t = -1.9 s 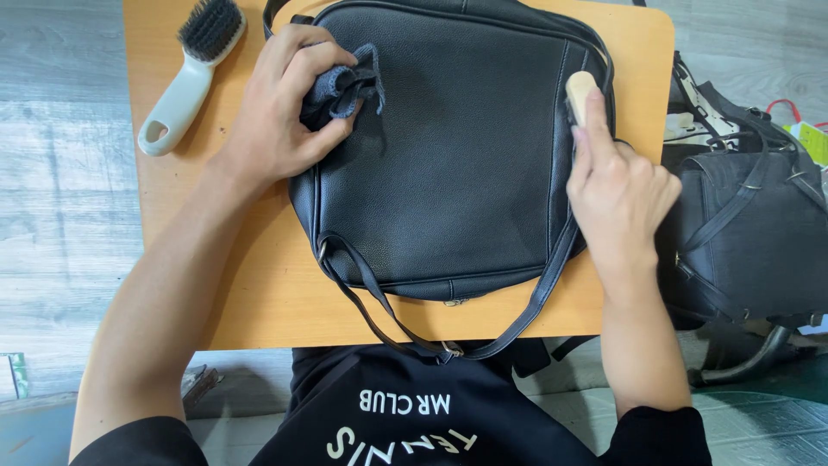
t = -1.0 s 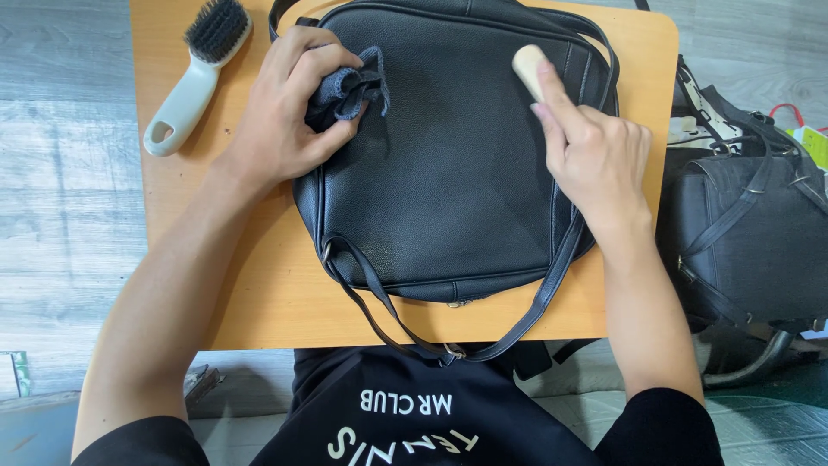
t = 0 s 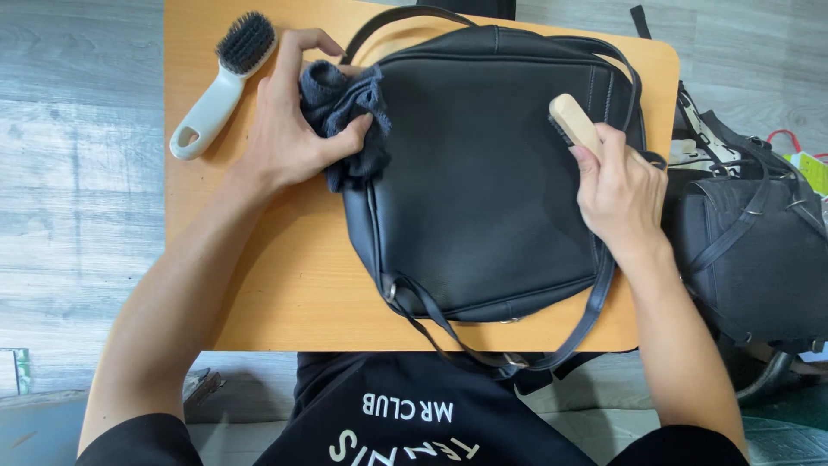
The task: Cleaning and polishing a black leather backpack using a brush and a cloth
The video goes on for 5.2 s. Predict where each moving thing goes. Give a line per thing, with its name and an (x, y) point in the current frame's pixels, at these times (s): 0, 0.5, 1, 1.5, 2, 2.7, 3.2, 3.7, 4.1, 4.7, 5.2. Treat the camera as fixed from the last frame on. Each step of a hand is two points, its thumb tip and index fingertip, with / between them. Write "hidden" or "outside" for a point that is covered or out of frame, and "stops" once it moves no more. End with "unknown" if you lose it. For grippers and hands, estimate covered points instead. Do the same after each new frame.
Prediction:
small wooden brush: (577, 129) (491, 87) (385, 122) (454, 79) (393, 102) (396, 124) (415, 275) (412, 183) (494, 185) (447, 248) (469, 266)
dark blue-grey cloth: (347, 119) (339, 144) (325, 140) (329, 141) (331, 141) (330, 143) (331, 142) (337, 139) stops
left hand: (363, 124)/(332, 58) (320, 106)/(355, 111) (327, 111)/(333, 88) (356, 104)/(345, 104) (344, 112)/(349, 106) (343, 113)/(348, 104) (366, 113)/(349, 103) stops
right hand: (579, 147)/(599, 132) (509, 119)/(510, 69) (412, 145)/(383, 109) (464, 109)/(462, 63) (411, 136)/(396, 82) (426, 153)/(398, 107) (444, 290)/(409, 269) (437, 209)/(413, 171) (522, 201)/(493, 169) (485, 250)/(453, 226) (495, 286)/(466, 256)

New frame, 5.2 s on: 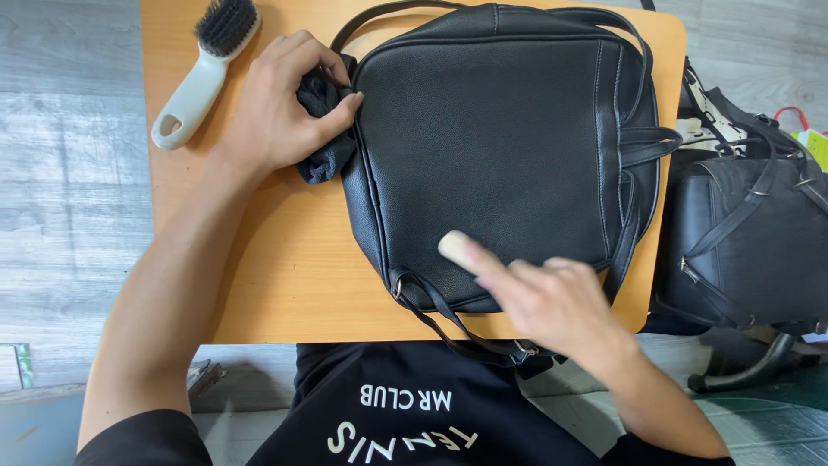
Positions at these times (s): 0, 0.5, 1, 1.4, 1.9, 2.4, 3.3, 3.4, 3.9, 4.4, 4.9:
small wooden brush: (466, 255) (575, 199) (512, 172) (544, 144) (459, 174) (407, 193) (518, 110) (559, 96) (496, 147) (515, 115) (516, 47)
right hand: (493, 275)/(462, 245) (585, 222)/(577, 174) (506, 204)/(530, 150) (536, 180)/(560, 126) (484, 210)/(466, 155) (457, 210)/(395, 177) (539, 150)/(520, 85) (551, 133)/(570, 72) (495, 189)/(507, 127) (526, 144)/(517, 94) (516, 89)/(533, 24)

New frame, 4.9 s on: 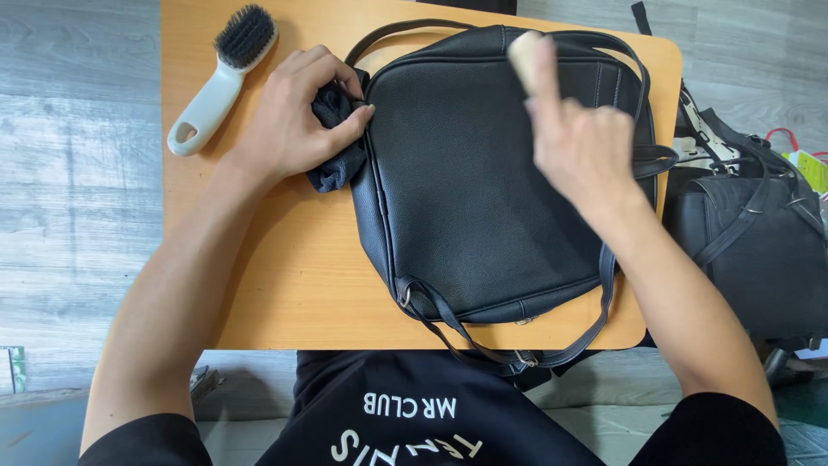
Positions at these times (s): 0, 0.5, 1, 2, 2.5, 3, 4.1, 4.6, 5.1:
small wooden brush: (532, 65) (470, 80) (416, 109) (415, 157) (429, 208) (609, 95) (571, 122) (460, 140) (412, 127)
left hand: (369, 109)/(354, 95) (370, 111)/(352, 97) (361, 105)/(355, 94) (349, 107)/(353, 95) (350, 107)/(355, 95) (384, 123)/(356, 95) (378, 108)/(349, 90) (377, 109)/(348, 92) (357, 103)/(345, 91)
right hand: (530, 104)/(550, 43) (493, 102)/(475, 56) (446, 125)/(411, 96) (446, 171)/(410, 144) (458, 224)/(426, 196) (616, 130)/(625, 133) (557, 160)/(590, 106) (496, 156)/(465, 119) (434, 155)/(419, 101)

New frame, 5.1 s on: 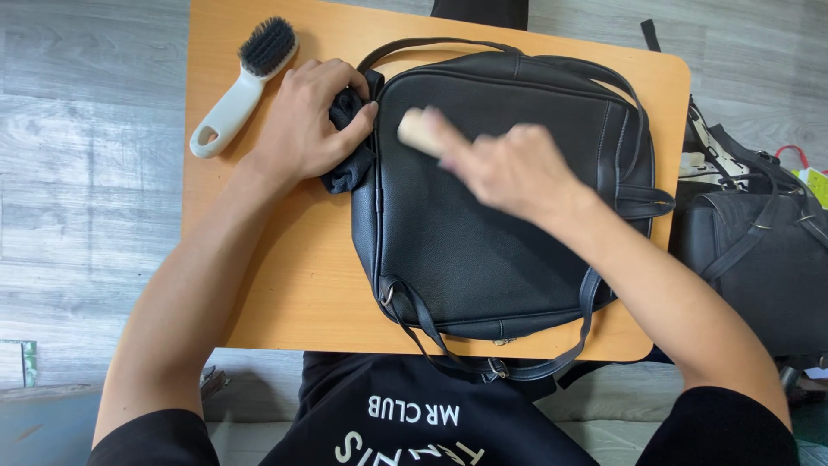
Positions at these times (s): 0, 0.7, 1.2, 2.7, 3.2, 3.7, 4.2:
small wooden brush: (424, 135) (413, 237) (420, 268) (408, 205) (423, 84) (413, 279) (422, 106)
right hand: (444, 162)/(432, 110) (440, 245)/(412, 219) (446, 278)/(416, 251) (432, 227)/(408, 182) (444, 104)/(423, 59) (438, 292)/(404, 261) (442, 121)/(422, 81)

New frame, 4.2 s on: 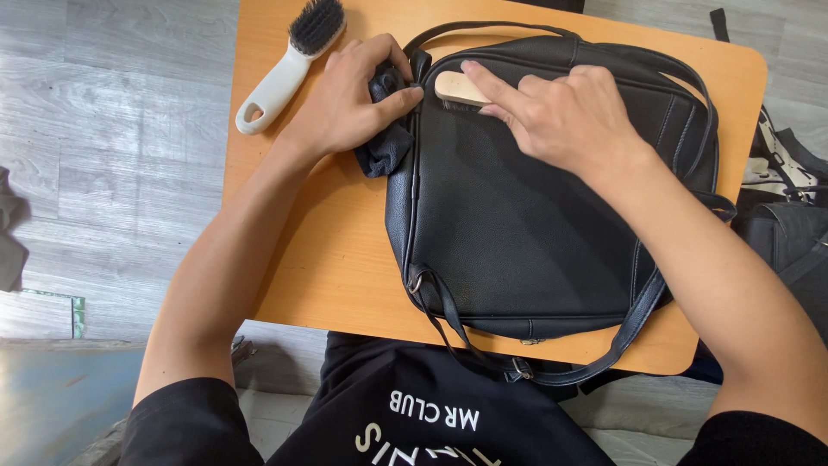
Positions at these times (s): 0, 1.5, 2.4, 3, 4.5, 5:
black leather backpack: (546, 192) (548, 182) (553, 180) (559, 182) (569, 178) (557, 181)
small wooden brush: (466, 92) (457, 228) (532, 207) (574, 146) (526, 186) (547, 160)
dark blue-grey cloth: (384, 123) (389, 124) (382, 121) (483, 148) (461, 111) (457, 112)
left hand: (417, 93)/(404, 82) (421, 82)/(408, 82) (380, 114)/(388, 78) (497, 165)/(506, 147) (461, 109)/(478, 109) (456, 113)/(472, 105)
right hand: (485, 109)/(468, 65) (480, 238)/(462, 207) (557, 230)/(547, 192) (587, 168)/(591, 131) (540, 202)/(543, 167) (557, 188)/(566, 150)

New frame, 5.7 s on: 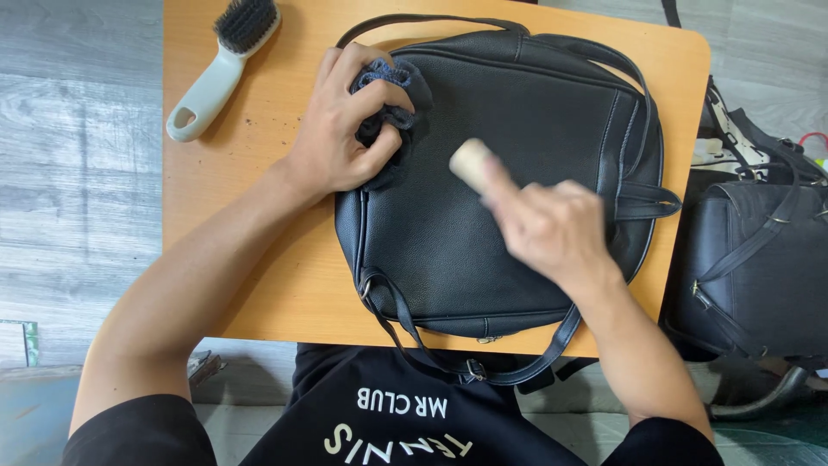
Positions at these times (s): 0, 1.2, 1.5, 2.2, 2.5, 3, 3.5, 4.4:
small wooden brush: (476, 168) (577, 129) (581, 125) (573, 129) (499, 160) (446, 256) (534, 156) (597, 132)
dark blue-grey cloth: (392, 114) (463, 265) (476, 251) (422, 103) (419, 210) (395, 145) (416, 147) (431, 230)
left hand: (392, 118)/(407, 108) (484, 283)/(506, 274) (495, 269)/(510, 261) (441, 107)/(435, 92) (427, 234)/(435, 209) (419, 143)/(409, 127) (442, 147)/(430, 131) (438, 240)/(470, 221)
right hand: (489, 194)/(486, 157) (580, 149)/(592, 111) (583, 146)/(595, 111) (574, 157)/(593, 117) (513, 193)/(507, 155) (466, 269)/(445, 249) (548, 189)/(562, 152) (600, 164)/(618, 126)

